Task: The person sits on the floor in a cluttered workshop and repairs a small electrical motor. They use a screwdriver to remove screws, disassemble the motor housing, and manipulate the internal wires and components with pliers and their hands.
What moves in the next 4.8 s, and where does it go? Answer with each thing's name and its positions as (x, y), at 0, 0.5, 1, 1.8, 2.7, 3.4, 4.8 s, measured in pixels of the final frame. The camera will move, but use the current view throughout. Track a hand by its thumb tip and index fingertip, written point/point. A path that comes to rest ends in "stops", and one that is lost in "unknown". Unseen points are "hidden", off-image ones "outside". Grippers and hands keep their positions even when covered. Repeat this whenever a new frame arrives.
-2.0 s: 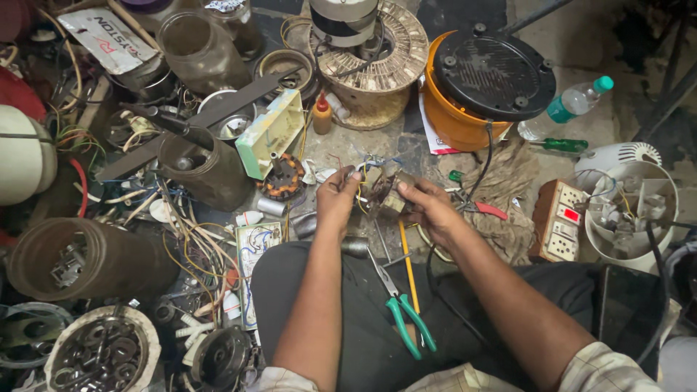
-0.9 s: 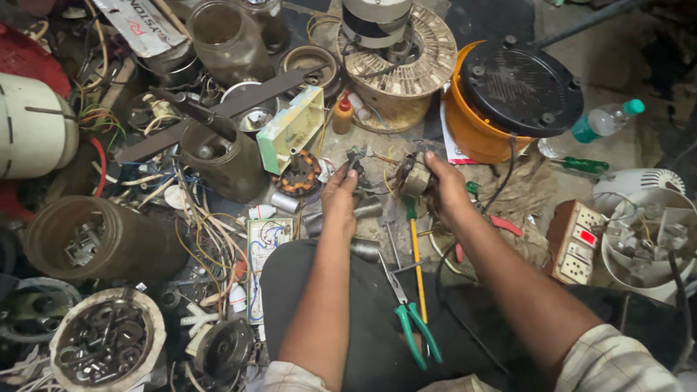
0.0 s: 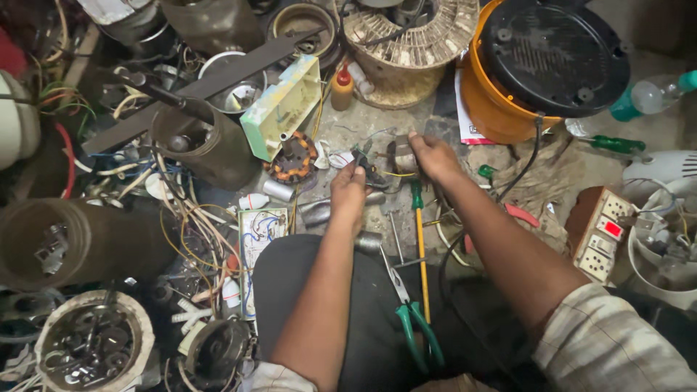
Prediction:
motor stator with copper windings and yellow wires: (404, 156) (396, 131) stops
silver metal motor end bracket: (365, 168) (366, 171) (369, 174) (368, 171) (356, 166) (358, 149) (372, 132)
left hand: (361, 169)/(366, 162) (362, 170)/(367, 163) (362, 175)/(369, 169) (364, 174)/(369, 168) (356, 169)/(353, 166) (339, 144)/(348, 147) (370, 139)/(364, 126)
right hand: (413, 134)/(415, 142) (374, 179)/(380, 162) (401, 168)/(406, 169) (387, 188)/(377, 180) (420, 195)/(414, 186) (407, 170)/(410, 150) (399, 144)/(401, 110)

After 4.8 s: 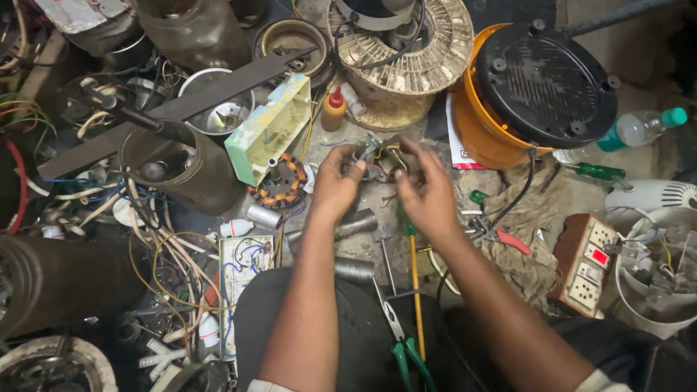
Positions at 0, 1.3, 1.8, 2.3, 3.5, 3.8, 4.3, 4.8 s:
silver metal motor end bracket: (367, 156) (390, 162) (387, 159) (392, 163) (395, 163) (396, 163) (395, 164) (398, 168)
left hand: (364, 163)/(357, 149) (392, 177)/(381, 166) (388, 174)/(377, 163) (392, 178)/(383, 167) (394, 174)/(387, 168) (394, 174)/(388, 168) (396, 176)/(389, 171) (402, 182)/(387, 174)
right hand: (399, 174)/(403, 139) (400, 172)/(400, 162) (398, 177)/(401, 173) (405, 173)/(407, 169) (408, 171)/(411, 151) (406, 169)/(408, 148) (406, 168)/(405, 159) (416, 171)/(412, 162)

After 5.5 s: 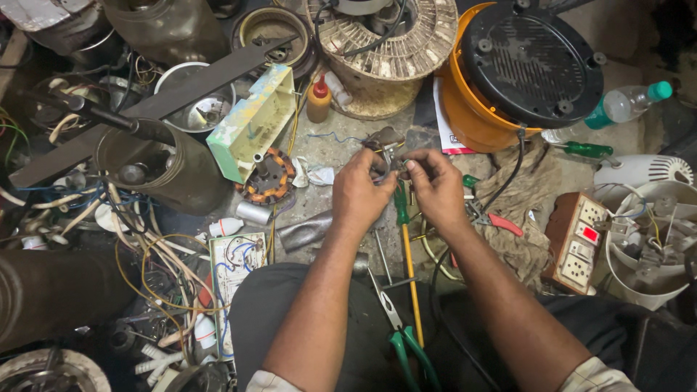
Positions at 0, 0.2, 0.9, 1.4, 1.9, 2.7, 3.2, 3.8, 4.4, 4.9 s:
left hand: (394, 174)/(380, 166) (393, 173)/(377, 166) (381, 176)/(372, 162) (381, 177)/(373, 161) (385, 177)/(374, 162) (380, 173)/(369, 162) stops
right hand: (409, 164)/(406, 159) (410, 168)/(409, 163) (397, 185)/(399, 180) (396, 186)/(400, 181) (404, 179)/(404, 173) (395, 184)/(396, 178) (392, 181)/(397, 176) (401, 173)/(402, 169) (399, 165)/(399, 160) (393, 163)/(392, 155)

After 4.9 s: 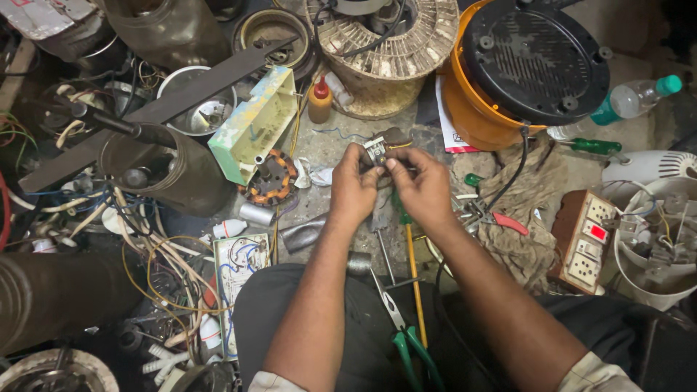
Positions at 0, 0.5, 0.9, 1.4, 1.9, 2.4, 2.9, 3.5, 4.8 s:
silver metal motor end bracket: (377, 152) (376, 156) (379, 156) (375, 152) (371, 150) (370, 151) (373, 149) (366, 154) (340, 152)
left hand: (379, 168)/(366, 161) (377, 171)/(365, 165) (378, 173)/(368, 164) (377, 167)/(364, 162) (378, 165)/(364, 160) (375, 164)/(361, 159) (374, 167)/(364, 159) (374, 162)/(359, 153) (331, 145)/(333, 143)
right hand: (391, 163)/(390, 156) (393, 159)/(387, 159) (394, 158)/(387, 163) (396, 166)/(391, 155) (403, 151)/(399, 150) (406, 156)/(406, 150) (381, 162)/(382, 149) (441, 130)/(438, 126) (415, 192)/(400, 187)

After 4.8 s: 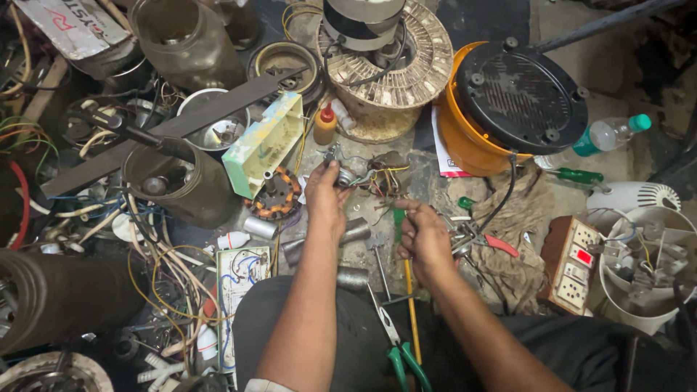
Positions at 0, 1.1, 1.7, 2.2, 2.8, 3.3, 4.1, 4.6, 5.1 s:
motor stator with copper windings and yellow wires: (387, 174) (387, 174) (387, 174) (411, 163) stops
silver metal motor end bracket: (342, 171) (341, 172) (336, 174) (347, 175) (356, 176) (345, 177) (349, 182) (354, 169) (359, 169)
left hand: (334, 164)/(336, 163) (327, 165)/(320, 162) (320, 163)/(311, 164) (329, 168)/(327, 166) (336, 174)/(345, 171) (327, 176)/(337, 170) (332, 179)/(341, 170) (333, 155)/(338, 151) (355, 161)/(362, 169)
right hand: (413, 212)/(398, 206) (404, 218)/(399, 207) (396, 197)/(396, 180) (375, 184)/(381, 161) (378, 180)/(378, 178) (391, 185)/(392, 173) (407, 230)/(404, 219) (372, 176)/(382, 169) (373, 164)/(379, 141)

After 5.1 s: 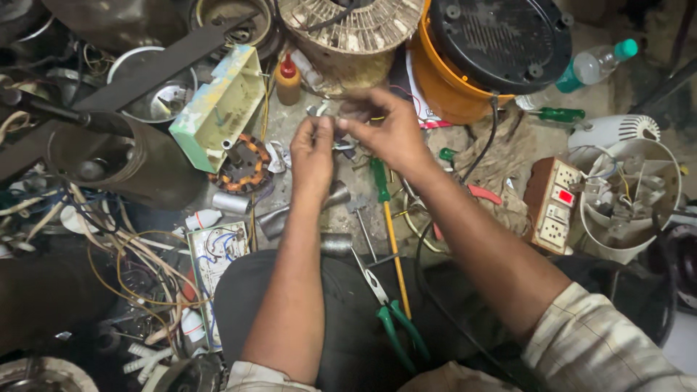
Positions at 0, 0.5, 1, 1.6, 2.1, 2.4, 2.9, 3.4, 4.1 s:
silver metal motor end bracket: (332, 128) (325, 139) (332, 141) (322, 134) (320, 132) (320, 132) (323, 131) (318, 132) (316, 133)
red-handled wire cutters: (470, 193) (467, 190) (453, 210) (468, 201) (375, 200) (363, 204) (357, 213) (392, 201) (360, 176)
left hand: (327, 119)/(336, 128) (302, 116)/(312, 121) (303, 120)/(313, 123) (292, 121)/(302, 121) (290, 116)/(303, 117) (290, 115)/(303, 117) (292, 117)/(304, 115) (289, 118)/(302, 120) (287, 118)/(301, 123)
right hand: (348, 121)/(351, 94) (474, 194)/(489, 184) (463, 216)/(478, 201) (481, 211)/(485, 200) (373, 214)/(378, 199) (358, 215)/(370, 191) (353, 223)/(366, 207) (378, 210)/(380, 195) (355, 181)/(344, 165)

